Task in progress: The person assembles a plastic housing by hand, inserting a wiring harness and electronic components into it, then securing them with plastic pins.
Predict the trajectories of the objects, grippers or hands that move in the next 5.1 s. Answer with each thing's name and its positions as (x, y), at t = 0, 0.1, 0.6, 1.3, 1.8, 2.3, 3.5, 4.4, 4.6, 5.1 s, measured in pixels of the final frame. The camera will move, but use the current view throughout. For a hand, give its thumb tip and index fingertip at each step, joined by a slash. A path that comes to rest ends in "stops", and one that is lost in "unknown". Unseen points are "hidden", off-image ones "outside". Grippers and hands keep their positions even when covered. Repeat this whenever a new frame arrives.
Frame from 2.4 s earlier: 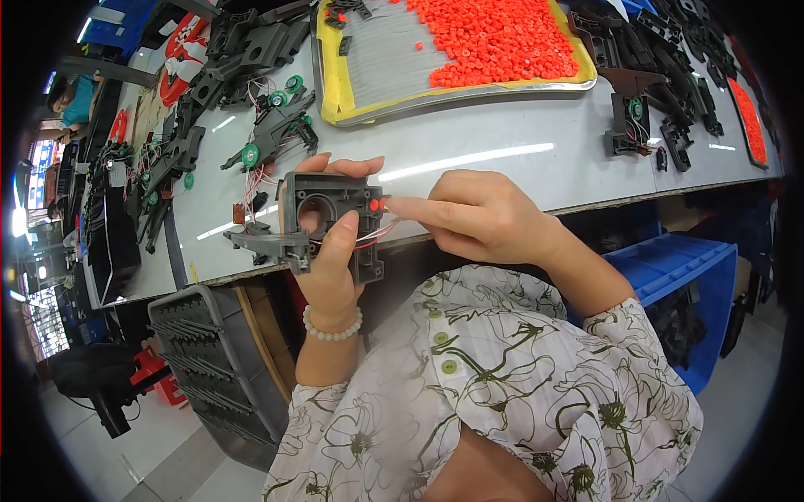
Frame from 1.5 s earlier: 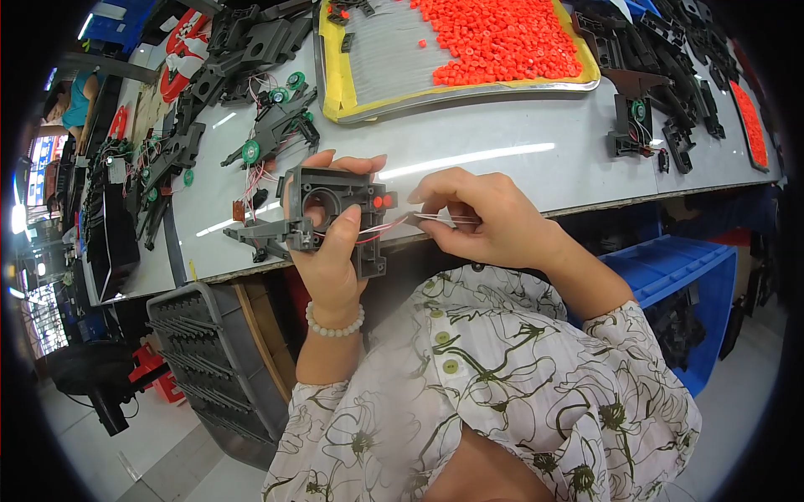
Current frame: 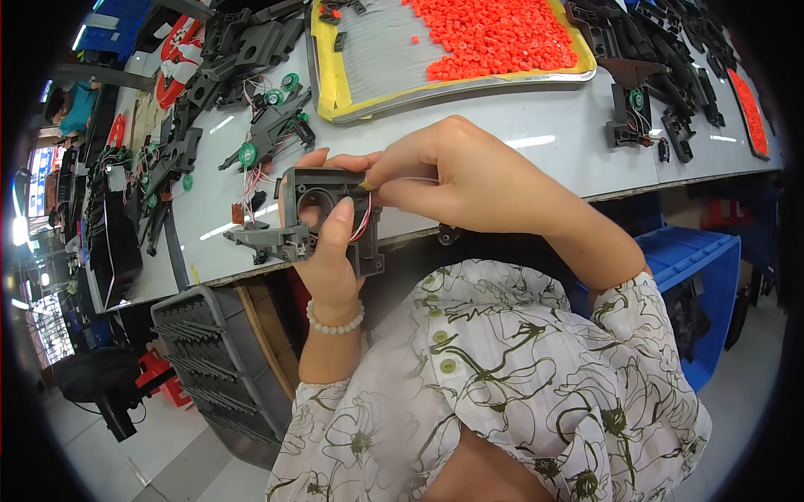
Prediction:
dark gray plastic housing: (327, 216) (329, 215) (338, 228) (330, 232) (328, 224) (330, 221) (330, 225) (334, 216) stops
wiring harness with green speaker: (368, 213) (370, 212) (383, 207) (393, 205) (394, 196) (386, 202) stops
left hand: (344, 204)/(319, 149) (349, 206)/(323, 145) (367, 221)/(330, 158) (359, 222)/(327, 169) (355, 222)/(323, 163) (353, 220)/(322, 154) (358, 224)/(326, 162) (361, 214)/(331, 156) (352, 210)/(322, 158) (360, 215)/(328, 157)
right hand: (394, 194)/(384, 184) (394, 194)/(384, 184) (401, 196)/(387, 162) (410, 219)/(409, 185) (415, 206)/(402, 176) (405, 207)/(398, 188) (404, 215)/(397, 194) (401, 207)/(402, 196) (398, 212)/(397, 183) (398, 214)/(401, 191)

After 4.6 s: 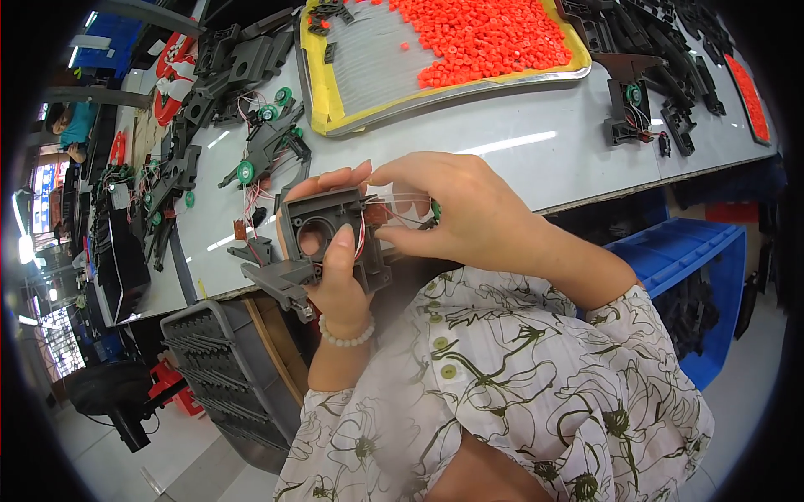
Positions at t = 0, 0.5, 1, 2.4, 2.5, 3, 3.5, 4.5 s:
dark gray plastic housing: (327, 233) (332, 235) (320, 228) (333, 230) (333, 230) (339, 226) (328, 219) (320, 214)
wiring harness with green speaker: (379, 213) (381, 212) (390, 204) (340, 232) (341, 229) (342, 223) (333, 222) (317, 205)
left hand: (347, 228)/(314, 177) (355, 232)/(321, 175) (338, 221)/(302, 165) (286, 264)/(335, 161) (283, 263)/(338, 160) (296, 246)/(341, 165) (320, 198)/(328, 160) (323, 195)/(309, 155)
right hand: (393, 227)/(390, 197) (394, 228)/(395, 205) (426, 204)/(407, 182) (351, 231)/(350, 214) (347, 223)/(350, 206) (353, 214)/(350, 194) (361, 217)/(363, 200) (360, 230)/(350, 223)

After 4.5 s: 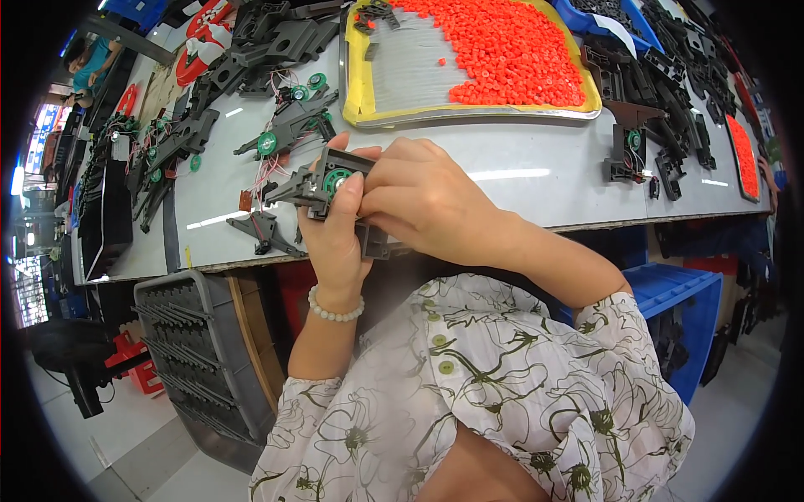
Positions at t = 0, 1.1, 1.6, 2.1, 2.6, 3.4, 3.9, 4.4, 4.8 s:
dark gray plastic housing: (342, 195) (353, 208) (352, 209) (346, 211) (345, 209) (347, 214) (352, 210) stops
wiring harness with green speaker: (342, 186) (377, 211) (379, 209) (368, 209) (369, 207) (373, 212) (376, 208) (371, 201) (373, 202)
left hand: (352, 176)/(341, 138) (349, 188)/(342, 139) (353, 188)/(340, 139) (344, 191)/(325, 142) (349, 189)/(327, 142) (346, 196)/(330, 151) (353, 194)/(342, 151) (342, 183)/(336, 145) (358, 188)/(344, 148)
right hand: (378, 217)/(371, 208) (410, 228)/(434, 252) (417, 225)/(437, 247) (404, 222)/(411, 231) (398, 224)/(406, 229) (393, 223)/(383, 219) (396, 223)/(377, 215) (421, 206)/(408, 170) (426, 206)/(388, 193)

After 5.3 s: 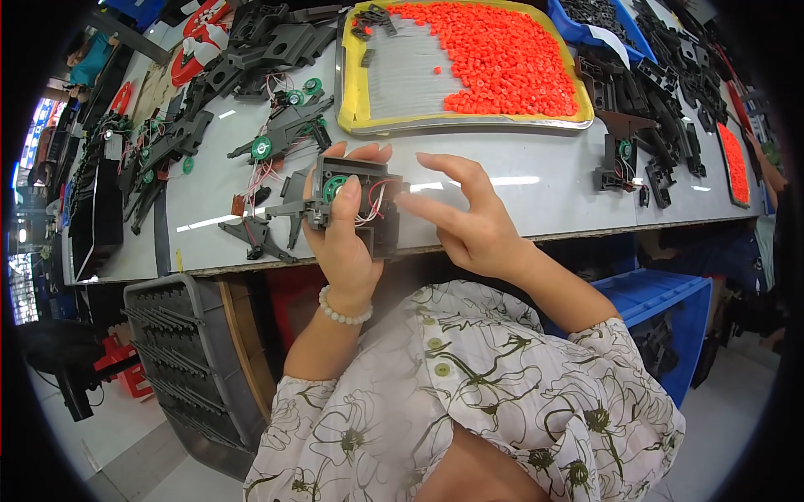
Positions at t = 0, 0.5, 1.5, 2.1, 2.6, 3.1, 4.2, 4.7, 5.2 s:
dark gray plastic housing: (356, 201) (367, 205) (365, 198) (376, 199) (371, 200) (383, 199) stops
wiring harness with green speaker: (372, 203) (383, 204) (383, 202) (387, 194) (373, 202) (389, 204) (377, 203) (386, 209) (379, 204)
gray plastic cover plate: hidden hidden hidden hidden hidden hidden (699, 137) (484, 184) (463, 177)
left hand: (351, 181)/(344, 144) (372, 188)/(358, 151) (364, 177)/(361, 143) (360, 178)/(365, 146) (357, 176)/(370, 148) (365, 178)/(380, 150) (365, 179)/(378, 148) (371, 182)/(383, 152) (303, 201)/(378, 151)
right hand: (439, 215)/(401, 198) (427, 214)/(402, 204) (445, 210)/(419, 178) (419, 231)/(390, 217) (591, 177)/(592, 161) (541, 142)/(538, 133) (715, 157)/(709, 144) (501, 155)/(490, 155) (473, 200)/(470, 152)

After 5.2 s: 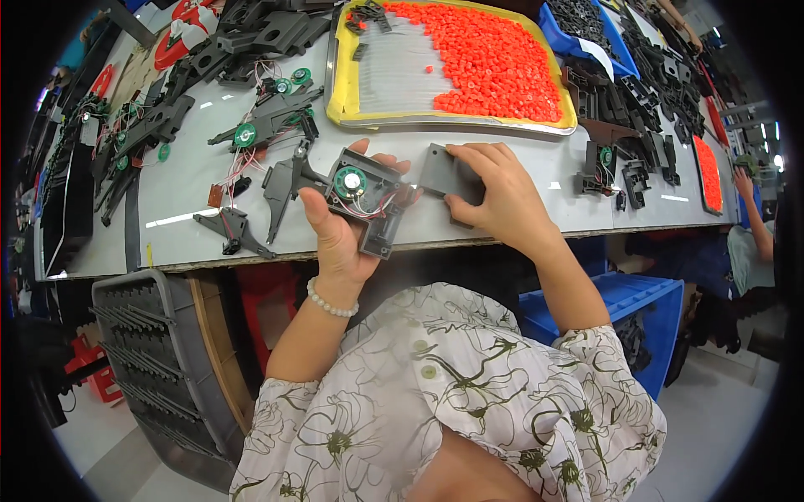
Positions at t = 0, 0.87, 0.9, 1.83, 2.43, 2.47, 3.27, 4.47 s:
dark gray plastic housing: (367, 196) (366, 207) (366, 207) (345, 203) (351, 202) (349, 203) (360, 215) (139, 463)
gray plastic cover plate: (450, 176) (404, 208) (404, 208) (372, 196) (372, 198) (369, 199) (377, 215) (139, 459)
left hand: (291, 192)/(366, 146) (318, 236)/(374, 152) (316, 237)/(375, 151) (288, 198)/(354, 148) (309, 178)/(357, 154) (316, 174)/(357, 153) (347, 223)/(361, 143) (139, 463)/(130, 464)
right hand: (459, 199)/(458, 152) (417, 233)/(412, 161) (417, 233)/(412, 162) (395, 272)/(427, 158) (387, 269)/(415, 171) (387, 269)/(415, 171) (415, 213)/(386, 195) (366, 193)/(350, 154)

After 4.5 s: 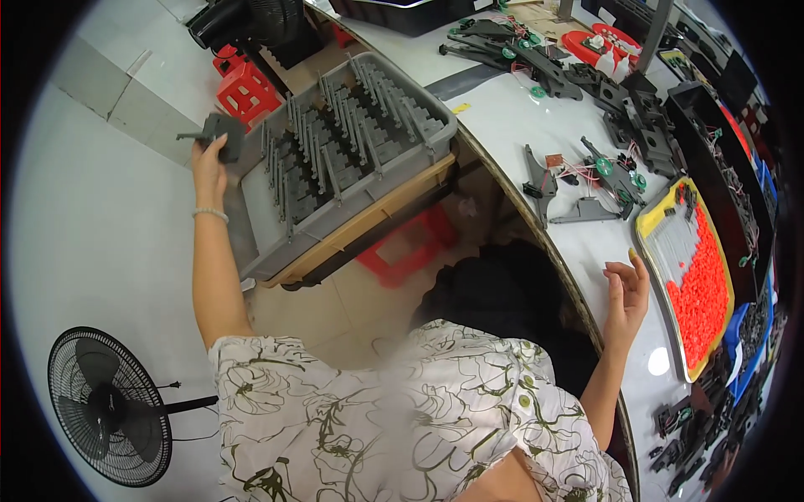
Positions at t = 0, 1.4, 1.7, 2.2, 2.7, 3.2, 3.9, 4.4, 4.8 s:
dark gray housing with wired speaker: (676, 415) (676, 415) (676, 415) (676, 415) (676, 415) (676, 415) (670, 417) (684, 390) (652, 315)
left hand: (222, 136)/(213, 125) (257, 153)/(267, 154) (257, 107)/(265, 101) (610, 267)/(636, 228) (600, 258)/(620, 226) (595, 257)/(616, 241) (618, 291)/(644, 280) (672, 380)/(688, 356) (686, 289)/(688, 297)
right hand: (614, 275)/(629, 251) (623, 295)/(640, 278) (637, 345)/(653, 334) (637, 340)/(648, 337) (636, 342)/(644, 339) (633, 353)/(640, 351) (703, 402)/(703, 406) (720, 380)/(722, 377) (705, 362)/(711, 343)

